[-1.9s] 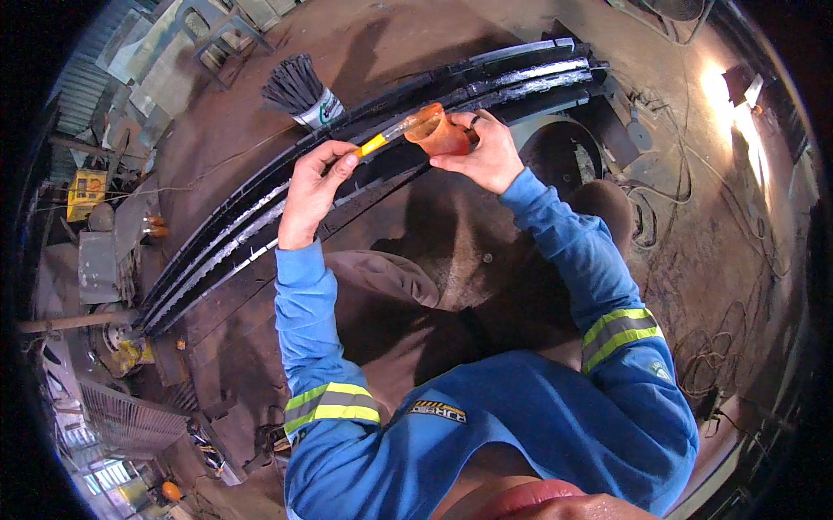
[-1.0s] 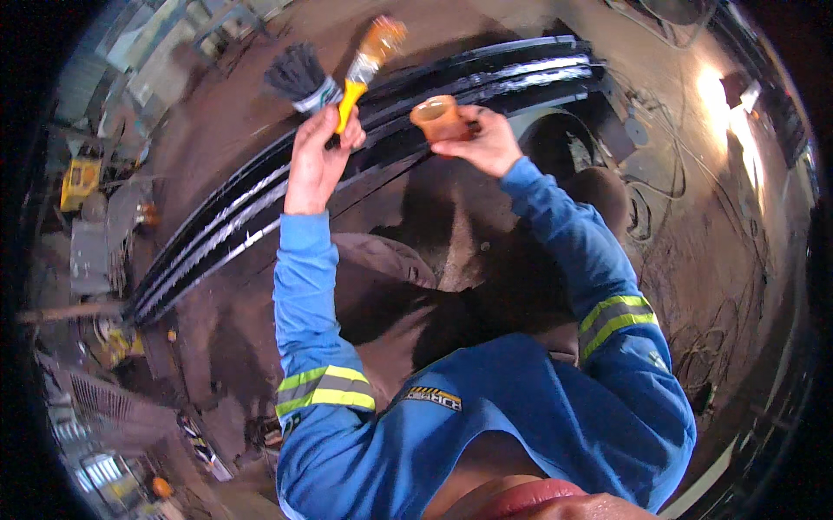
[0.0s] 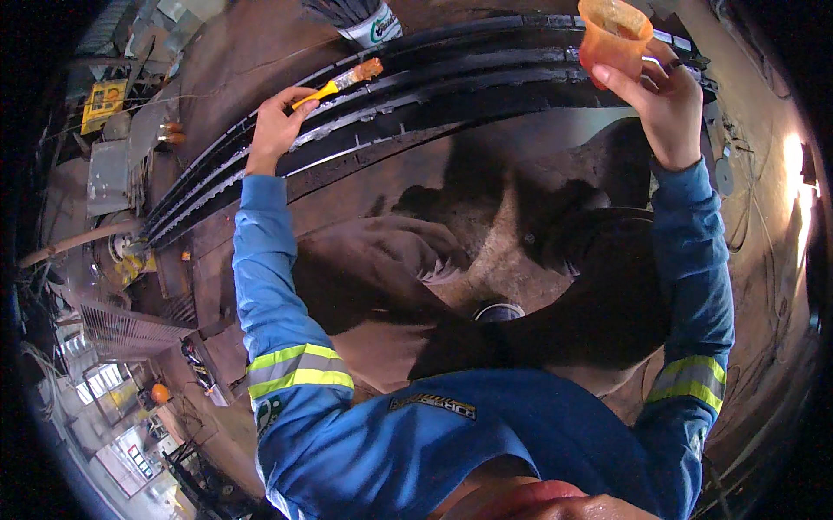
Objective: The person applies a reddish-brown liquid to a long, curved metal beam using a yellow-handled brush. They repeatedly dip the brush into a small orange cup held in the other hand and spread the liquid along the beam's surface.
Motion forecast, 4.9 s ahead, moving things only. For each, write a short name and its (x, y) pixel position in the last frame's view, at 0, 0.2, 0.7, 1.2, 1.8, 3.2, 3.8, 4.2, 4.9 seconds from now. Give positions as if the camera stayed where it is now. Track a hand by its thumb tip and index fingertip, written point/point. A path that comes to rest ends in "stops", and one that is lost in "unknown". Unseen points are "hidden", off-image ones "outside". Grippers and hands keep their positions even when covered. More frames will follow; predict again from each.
yellow-handled paintbrush: (331, 88) (336, 98) (334, 88) (355, 78) (361, 65) (387, 55) (371, 53) (337, 64) (433, 36)
small orange cup: (613, 42) (609, 38) (606, 40) (600, 45) (598, 45) (616, 45) (616, 47) (610, 45) (637, 57)
left hand: (314, 102)/(311, 93) (324, 106)/(318, 98) (322, 93)/(317, 85) (343, 82)/(337, 75) (348, 69)/(341, 63) (374, 58)/(369, 51) (357, 57)/(349, 50) (325, 68)/(318, 62) (419, 41)/(412, 35)
right hand: (605, 70)/(622, 35) (601, 71)/(618, 37) (597, 73)/(613, 38) (591, 77)/(606, 38) (591, 76)/(607, 40) (612, 77)/(628, 42) (610, 74)/(629, 40) (607, 76)/(628, 37) (625, 74)/(647, 42)

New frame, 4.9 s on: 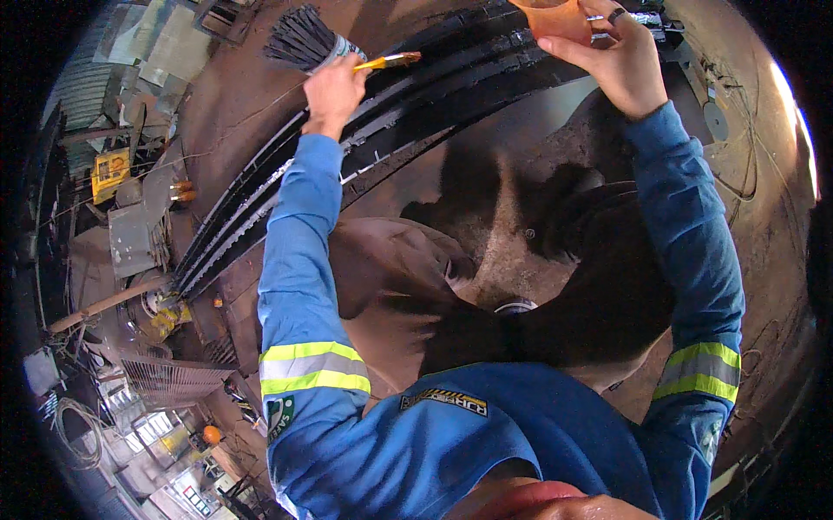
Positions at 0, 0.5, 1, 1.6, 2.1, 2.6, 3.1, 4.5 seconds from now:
yellow-handled paintbrush: (379, 62) (380, 70) (385, 66) (384, 72) (430, 48) (469, 26) (488, 60) (436, 30)
small orange cup: (554, 19) (565, 25) (602, 27) (625, 37) (599, 27) (552, 49) (527, 58) (532, 40)
left hand: (367, 71)/(359, 67) (367, 72)/(357, 69) (370, 72)/(359, 68) (376, 72)/(364, 67) (419, 53)/(408, 49) (420, 36)/(412, 16) (459, 67)/(446, 53) (419, 54)/(407, 52)
right hand: (546, 43)/outside (555, 43)/(574, 1) (588, 34)/(609, 3) (611, 40)/(629, 13) (589, 46)/(602, 9) (560, 83)/(556, 31) (536, 91)/(530, 40) (531, 73)/(546, 26)

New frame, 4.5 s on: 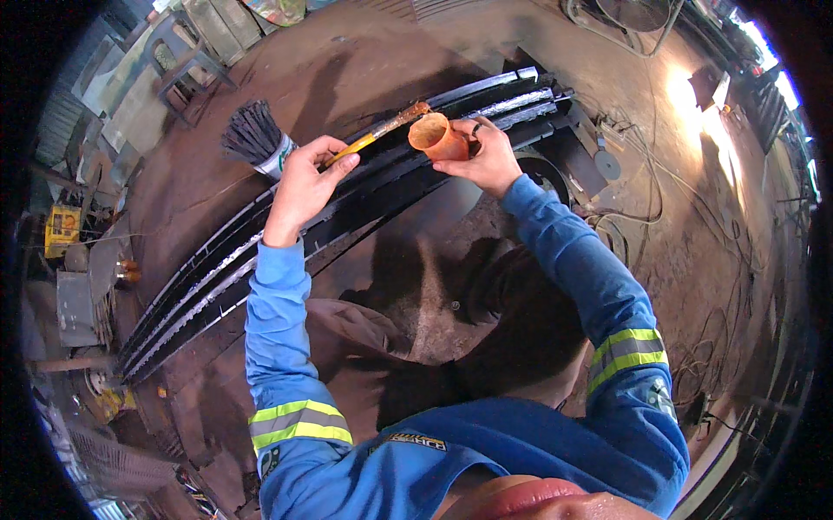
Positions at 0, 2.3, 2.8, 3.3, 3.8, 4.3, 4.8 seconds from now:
yellow-handled paintbrush: (368, 138) (350, 163) (352, 156) (343, 152) (310, 170) (313, 176) (360, 146)
small orange cup: (439, 139) (485, 122) (487, 116) (482, 116) (458, 122) (450, 117) (468, 109)
left hand: (356, 158)/(346, 156) (342, 169)/(334, 167) (343, 161)/(335, 157) (332, 159)/(324, 155) (300, 178)/(292, 174) (306, 177)/(297, 174) (352, 147)/(343, 143)
right hand: (439, 166)/(450, 126) (479, 131)/(492, 96) (478, 130)/(497, 96) (473, 131)/(496, 93) (451, 133)/(469, 96) (446, 132)/(465, 96) (458, 123)/(480, 89)

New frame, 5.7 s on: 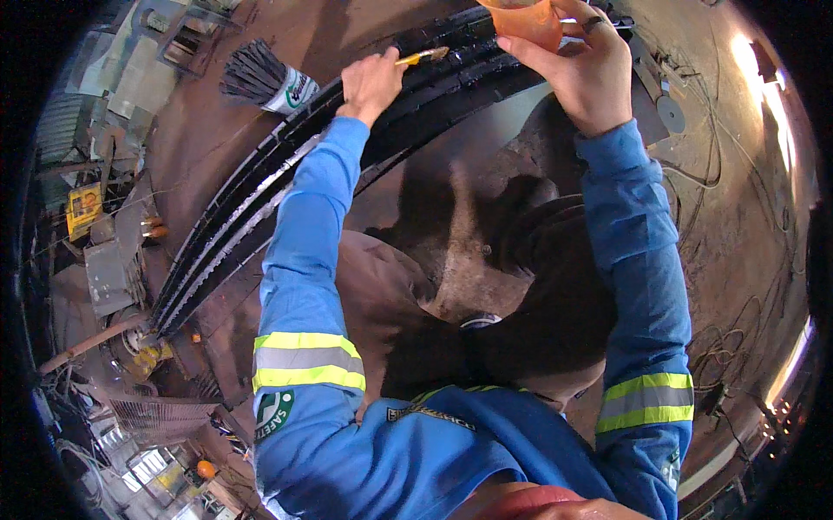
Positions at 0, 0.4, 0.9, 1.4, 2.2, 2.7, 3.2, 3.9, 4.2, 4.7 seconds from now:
yellow-handled paintbrush: (413, 60) (406, 63) (413, 62) (398, 41) (358, 78) (311, 122) (257, 173) (264, 150) (267, 162) (269, 163)
small orange cup: (525, 21) (524, 24) (530, 17) (513, 17) (504, 20) (487, 16) (457, 27) (403, 48) (411, 41) (432, 35)
left hand: (401, 65)/(387, 62) (397, 66)/(383, 63) (405, 70)/(391, 66) (389, 47)/(376, 51) (348, 86)/(337, 95) (299, 131)/(297, 143) (250, 178)/(243, 178) (255, 158)/(245, 158) (259, 170)/(249, 169) (261, 171)/(251, 168)
right hand: (507, 41)/outside (513, 47)/(549, 5) (513, 41)/outside (504, 46)/(539, 4) (499, 53)/(525, 9) (483, 51)/(494, 7) (451, 60)/(475, 6) (407, 79)/(419, 20) (412, 75)/(424, 19) (430, 69)/(449, 13)

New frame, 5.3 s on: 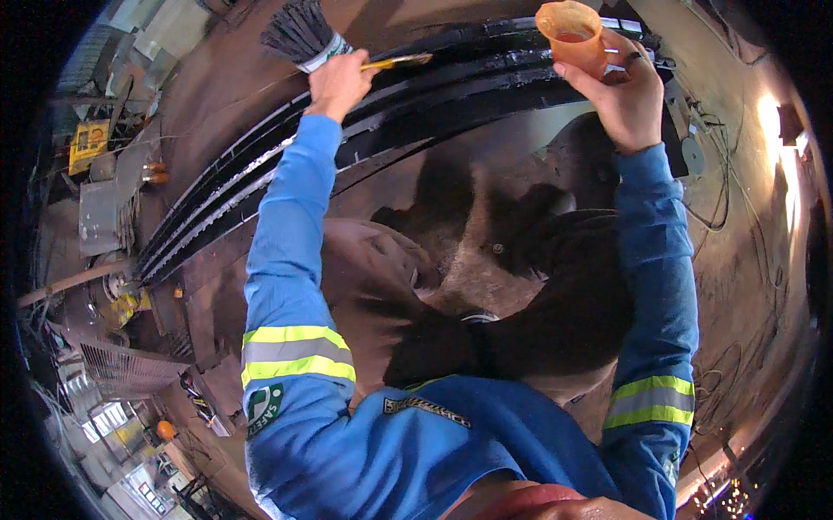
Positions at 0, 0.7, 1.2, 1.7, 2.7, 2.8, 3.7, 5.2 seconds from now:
yellow-handled paintbrush: (387, 64) (479, 72) (468, 75) (448, 58) (441, 1) outside (341, 74) (389, 65)
small orange cup: (574, 39) (513, 84) (504, 92) (524, 79) (530, 73) (532, 73) (576, 47) (560, 48)
left hand: (375, 67)/(362, 65) (436, 69)/(446, 54) (428, 81)/(429, 64) (409, 62)/(396, 52) (418, 30)/(415, 26) (369, 6)/outside (327, 82)/(319, 78) (375, 67)/(366, 62)
right hand: (565, 68)/(588, 30) (516, 113)/(520, 72) (510, 125)/(511, 80) (521, 113)/(532, 66) (524, 109)/(548, 61) (528, 106)/(550, 59) (558, 73)/(593, 38) (548, 79)/(579, 42)

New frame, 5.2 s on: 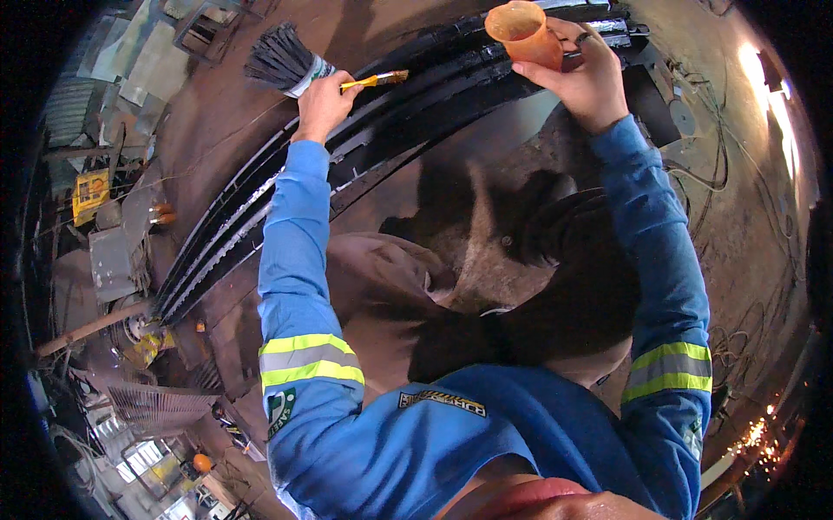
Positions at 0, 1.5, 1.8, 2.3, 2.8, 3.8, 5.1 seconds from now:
yellow-handled paintbrush: (371, 81) (377, 66) (386, 74) (382, 65) (370, 83) (333, 97) (273, 154)
small orange cup: (525, 36) (539, 37) (537, 36) (535, 36) (543, 42) (513, 38) (473, 36)
left hand: (358, 85)/(349, 82) (361, 74)/(355, 71) (375, 74)/(364, 74) (374, 67)/(362, 66) (361, 83)/(349, 83) (318, 99)/(307, 104) (263, 158)/(253, 160)
right hand: (520, 68)/(542, 26) (532, 66)/(555, 25) (532, 69)/(553, 25) (530, 66)/(555, 24) (537, 68)/(561, 30) (509, 65)/(529, 21) (468, 64)/(487, 16)

